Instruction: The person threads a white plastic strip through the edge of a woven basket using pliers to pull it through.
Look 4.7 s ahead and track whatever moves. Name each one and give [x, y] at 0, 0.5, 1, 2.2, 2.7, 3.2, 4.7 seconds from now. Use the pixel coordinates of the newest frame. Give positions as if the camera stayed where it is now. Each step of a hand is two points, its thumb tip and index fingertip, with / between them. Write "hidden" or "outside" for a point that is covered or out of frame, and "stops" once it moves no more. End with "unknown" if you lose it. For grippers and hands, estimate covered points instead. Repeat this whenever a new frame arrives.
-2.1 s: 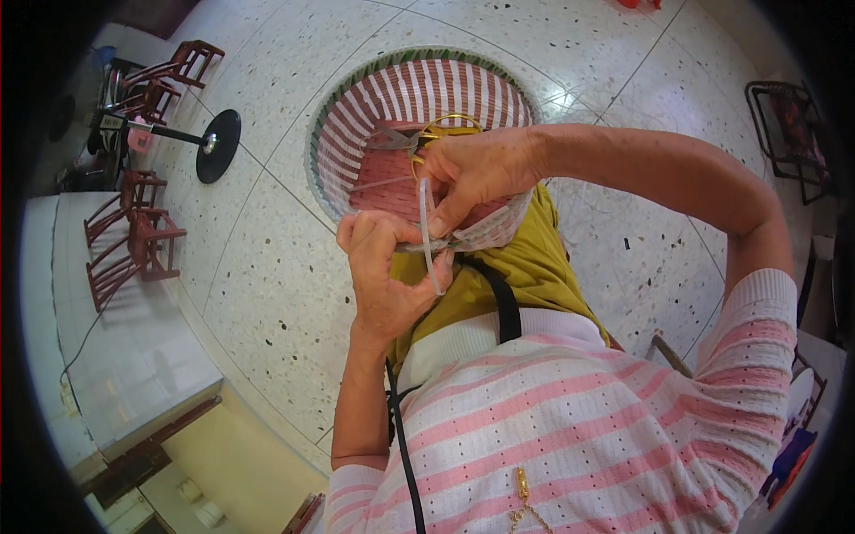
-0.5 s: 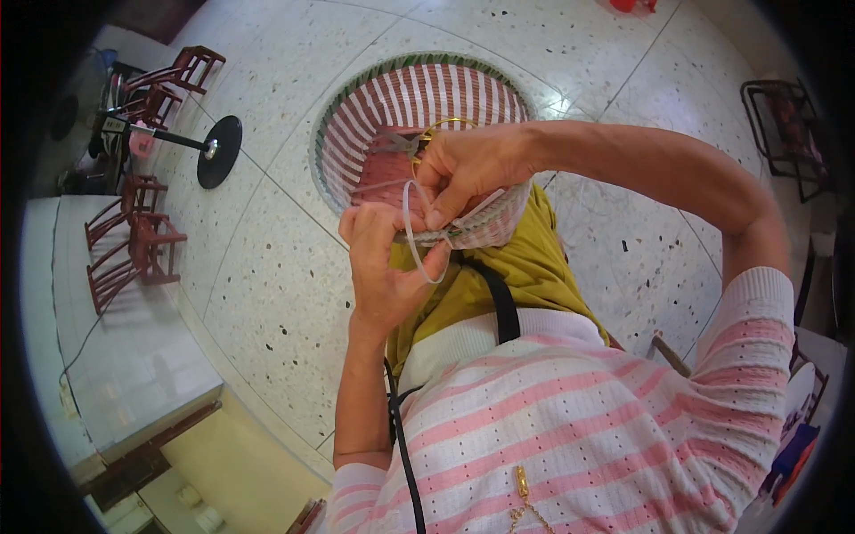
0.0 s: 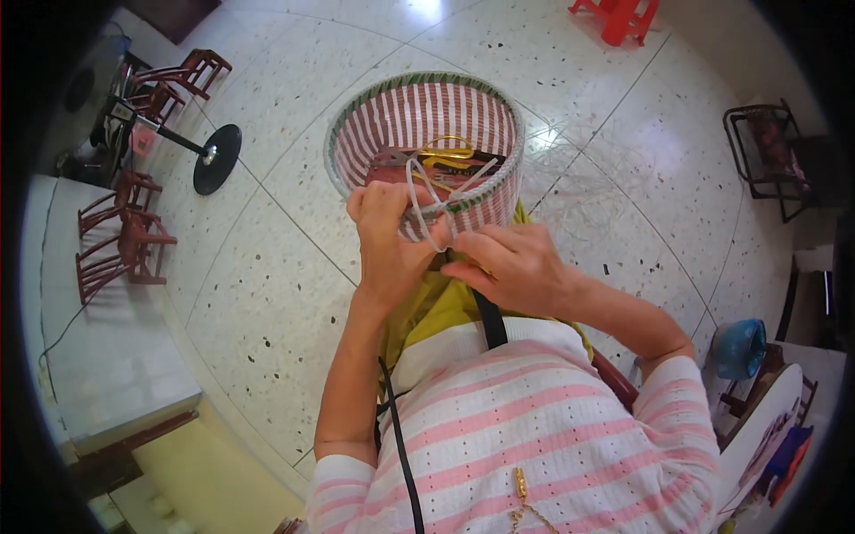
red and white woven basket: [425, 152] [424, 157] [424, 158] [420, 159] [423, 164] [423, 162] [450, 163]
white plastic strip: [419, 211] [413, 210] [443, 209] [473, 251] [495, 291] [470, 181] [521, 310]
left hand: [444, 223]/[424, 207] [445, 219]/[425, 203] [442, 221]/[424, 203] [450, 216]/[427, 206] [453, 218]/[435, 202] [445, 221]/[435, 204] [476, 249]/[479, 232]
right hand: [459, 263]/[456, 246] [459, 238]/[451, 225] [468, 225]/[469, 214] [524, 280]/[522, 284] [597, 351]/[590, 348] [676, 117]/[645, 123] [557, 214]/[549, 224]

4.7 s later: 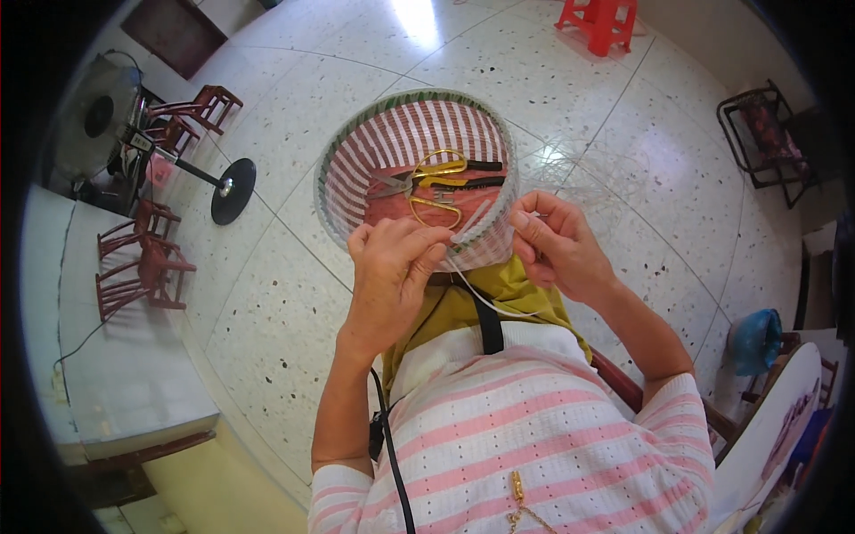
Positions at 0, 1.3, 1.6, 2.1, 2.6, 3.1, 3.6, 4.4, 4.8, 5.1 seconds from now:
red and white woven basket: [417, 179] [435, 177] [436, 180] [432, 176] [429, 177] [424, 177] stops
white plastic strip: [492, 306] [476, 185] [461, 195] [441, 193] [420, 200] [472, 217] [473, 220] [467, 210] [479, 230] [471, 235]
left hand: [445, 252]/[447, 236] [463, 254]/[460, 233] [459, 260]/[466, 219] [452, 262]/[459, 224] [458, 262]/[455, 234] [460, 260]/[462, 230] [466, 260]/[464, 218] [455, 243]/[458, 239] [452, 236]/[446, 239] [457, 233]/[444, 241]
right hand: [517, 214]/[513, 225] [476, 62]/[473, 71] [415, 114]/[421, 123] [421, 143]/[430, 145] [444, 156]/[446, 157] [509, 229]/[503, 221] [485, 251]/[484, 237] [479, 238]/[487, 238] [490, 235]/[483, 220] [492, 249]/[488, 238]

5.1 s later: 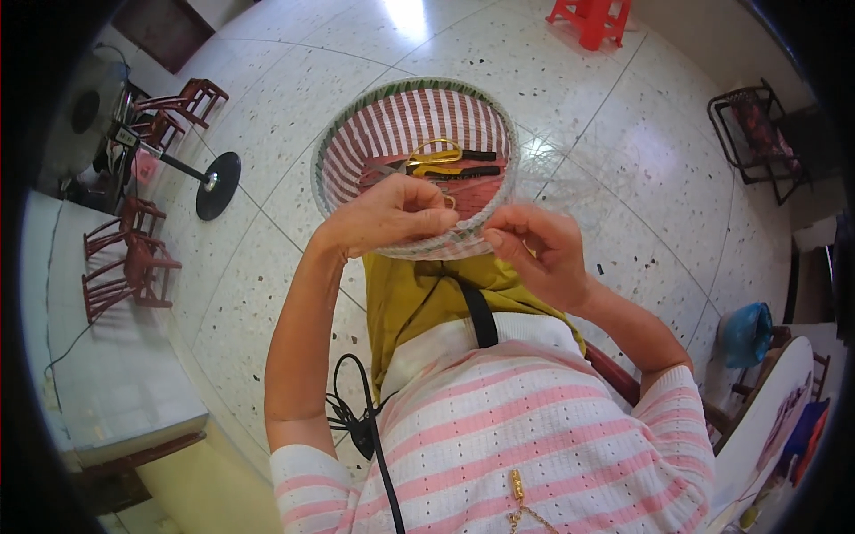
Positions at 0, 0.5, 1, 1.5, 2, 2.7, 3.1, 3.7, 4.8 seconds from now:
white plastic strip: [468, 226] [460, 250] [454, 261] [450, 273] [451, 280] [507, 208] [537, 240] [487, 283] [501, 276]
left hand: [453, 224]/[439, 232] [451, 212]/[449, 211] [456, 231]/[451, 231] [458, 244]/[449, 239] [454, 249]/[452, 238] [452, 247]/[447, 238] [454, 250]/[447, 239] [455, 256]/[455, 244] [459, 254]/[456, 245]
right hand: [490, 240]/[486, 228] [475, 266]/[473, 260] [470, 249]/[460, 249] [468, 253]/[468, 250] [471, 251]/[477, 243] [544, 192]/[520, 168] [609, 209]/[577, 202] [485, 245]/[487, 266] [493, 240]/[510, 256]

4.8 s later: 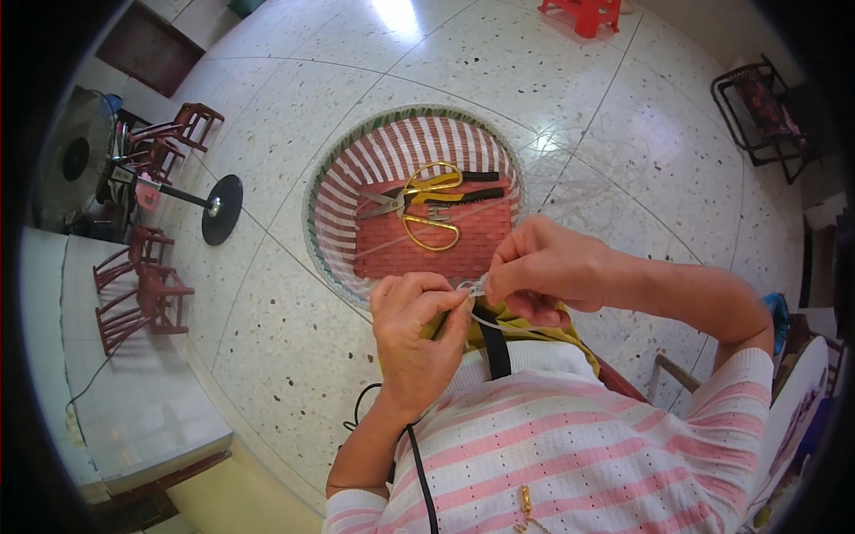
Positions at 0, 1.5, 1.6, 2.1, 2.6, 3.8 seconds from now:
white plastic strip: [508, 328] [480, 331] [479, 330] [455, 272] [447, 281] [453, 263]
left hand: [464, 303]/[460, 296] [419, 280]/[421, 270] [418, 278]/[415, 262] [458, 320]/[451, 303] [464, 319]/[454, 314] [463, 312]/[454, 301]
right hand: [497, 294]/[516, 309] [454, 282]/[461, 285] [448, 284]/[454, 290] [403, 204]/[399, 210] [399, 237]/[406, 245] [395, 202]/[387, 200]

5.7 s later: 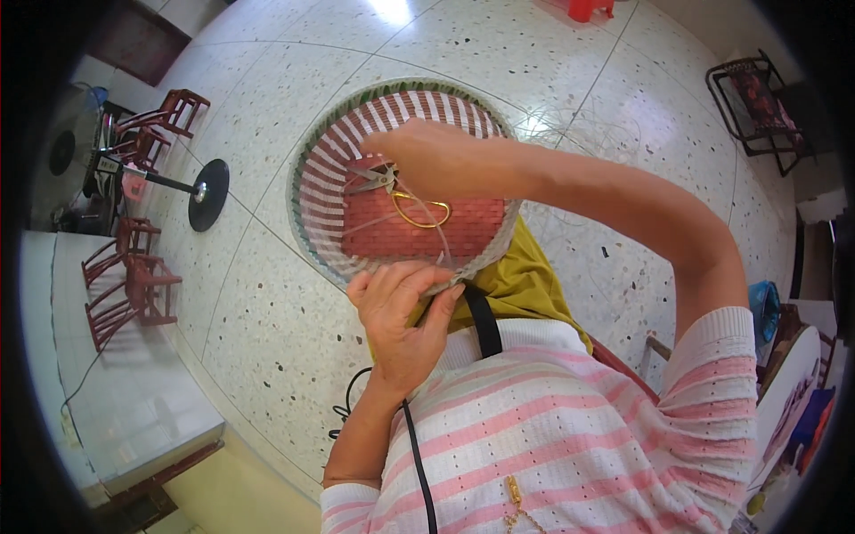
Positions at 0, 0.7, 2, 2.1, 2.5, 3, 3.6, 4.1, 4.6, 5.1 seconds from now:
white plastic strip: [432, 219] [445, 243] [444, 240] [446, 241] [463, 244] [442, 213] [440, 221] [441, 225] [432, 247] [427, 242]
left hand: [456, 290]/[442, 278] [448, 286]/[442, 276] [448, 292]/[439, 264] [448, 289]/[440, 263] [450, 281]/[445, 263] [439, 259]/[441, 240] [447, 236]/[461, 213] [439, 255]/[448, 183] [438, 276]/[440, 261] [443, 288]/[441, 271]
right hand: [401, 172]/[379, 163] [475, 284]/[484, 272] [480, 280]/[468, 255] [483, 283]/[478, 261] [472, 269]/[480, 260] [468, 259]/[478, 255] [469, 266]/[475, 256] [470, 282]/[481, 277] [473, 277]/[475, 295] [476, 275]/[476, 292]

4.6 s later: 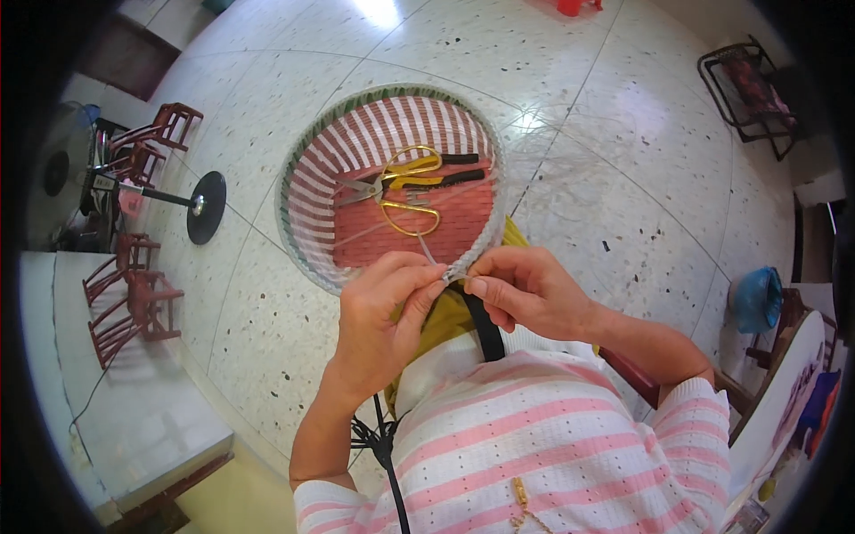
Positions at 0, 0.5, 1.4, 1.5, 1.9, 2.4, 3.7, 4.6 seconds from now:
white plastic strip: [430, 254] [425, 249] [412, 209] [412, 204] [419, 205] [432, 238] [447, 249] [441, 281]
left hand: [438, 283]/[439, 268] [443, 294]/[440, 278] [441, 273]/[444, 264] [444, 273]/[445, 265] [452, 276]/[451, 258] [440, 259]/[422, 235] [446, 293]/[442, 278] [435, 301]/[433, 277]
right hand: [473, 283]/[476, 301] [477, 280]/[477, 298] [477, 294]/[481, 308] [477, 295]/[482, 309] [501, 273]/[506, 270] [430, 207]/[418, 211] [490, 293]/[485, 272] [476, 301]/[481, 290]

